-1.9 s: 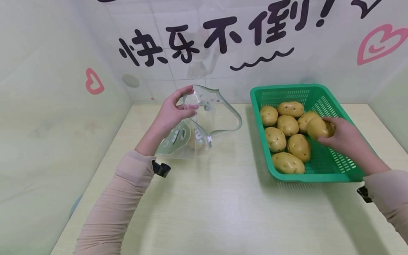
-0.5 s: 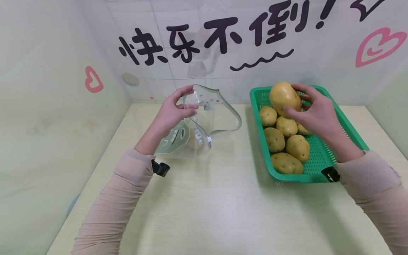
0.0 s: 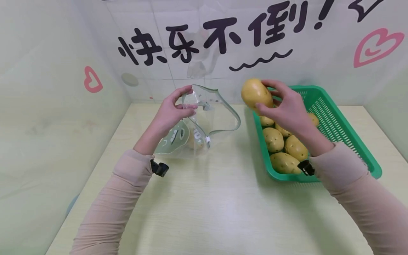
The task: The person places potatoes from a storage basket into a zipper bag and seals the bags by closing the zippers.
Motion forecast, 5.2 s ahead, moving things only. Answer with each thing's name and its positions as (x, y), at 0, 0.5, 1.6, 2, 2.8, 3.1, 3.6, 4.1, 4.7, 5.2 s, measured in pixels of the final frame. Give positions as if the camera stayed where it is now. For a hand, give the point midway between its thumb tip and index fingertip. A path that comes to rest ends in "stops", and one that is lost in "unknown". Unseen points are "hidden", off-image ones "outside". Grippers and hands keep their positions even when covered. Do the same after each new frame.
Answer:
clear zipper bag with green trim: (198, 125) (198, 125) (193, 126) (194, 126) (197, 124) (197, 122) (196, 121) (200, 115) (210, 107) (213, 112)
smooth yellow potato: (257, 95) (232, 102) (212, 112) (211, 118) (204, 144) (204, 144) (202, 142) (207, 137) (215, 137) (221, 144)
left hand: (188, 99) (188, 99) (186, 99) (186, 99) (188, 99) (188, 97) (186, 94) (180, 87) (171, 79) (177, 85)
right hand: (252, 94) (228, 101) (207, 110) (206, 111) (232, 108) (231, 118) (223, 121) (223, 109) (235, 76) (236, 78)

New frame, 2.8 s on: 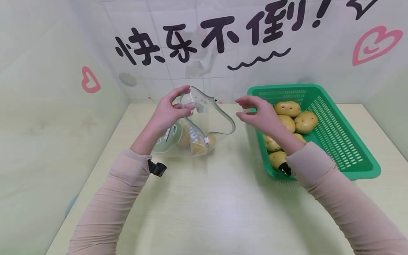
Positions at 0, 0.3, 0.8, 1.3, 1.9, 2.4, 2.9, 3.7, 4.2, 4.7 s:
clear zipper bag with green trim: (195, 124) (196, 122) (195, 121) (199, 115) (208, 107) (211, 112) (212, 116) stops
smooth yellow potato: (203, 145) (203, 145) (201, 142) (205, 136) (213, 137) (220, 144) (222, 147) stops
left hand: (186, 99) (186, 97) (184, 94) (178, 87) (169, 78) (174, 84) (178, 89) (184, 88) stops
right hand: (230, 108) (230, 118) (221, 121) (222, 109) (233, 75) (234, 77) (228, 85) (239, 82) (274, 93) (286, 121)

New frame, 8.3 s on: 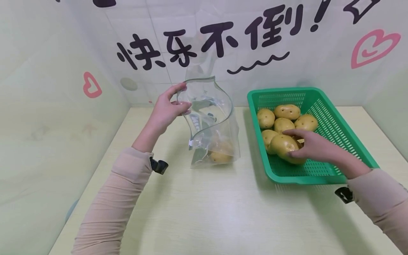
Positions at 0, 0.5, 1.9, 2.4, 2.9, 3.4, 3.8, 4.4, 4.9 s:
long yellow potato: (287, 148) (287, 135) (269, 90) (247, 81) (230, 81) (220, 84) (216, 92) (218, 99) (223, 128)
right hand: (277, 144) (280, 131) (264, 81) (243, 73) (227, 74) (216, 77) (210, 84) (212, 90) (220, 87)

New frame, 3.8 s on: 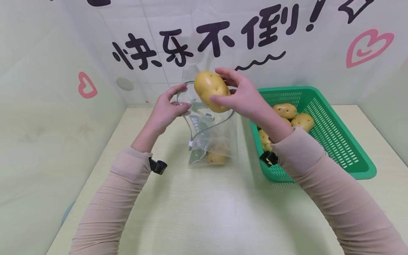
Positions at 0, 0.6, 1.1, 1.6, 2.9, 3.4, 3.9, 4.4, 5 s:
long yellow potato: (212, 91) (215, 98) (220, 128) stops
right hand: (207, 84) (209, 90) (217, 87) (240, 86) (284, 116) (286, 125) (288, 131) (286, 136) (286, 140)

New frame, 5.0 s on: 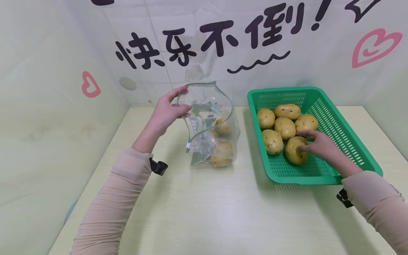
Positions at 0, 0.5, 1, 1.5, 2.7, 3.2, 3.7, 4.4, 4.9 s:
plump yellow potato: (296, 151) (296, 151) (295, 151) (295, 151) (297, 151) (296, 140) (296, 124) (290, 106) (280, 95)
right hand: (290, 141) (292, 142) (292, 143) (290, 145) (290, 144) (289, 133) (290, 118) (283, 99) (272, 88)

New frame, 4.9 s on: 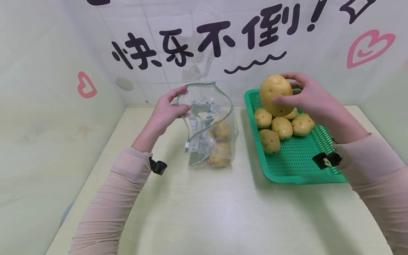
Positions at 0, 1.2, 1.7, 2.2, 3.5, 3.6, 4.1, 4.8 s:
plump yellow potato: (277, 95) (240, 79) (227, 76) (219, 86) (222, 136) stops
right hand: (268, 88) (237, 72) (224, 73) (214, 81) (230, 85) (235, 85) (255, 87) (271, 91)

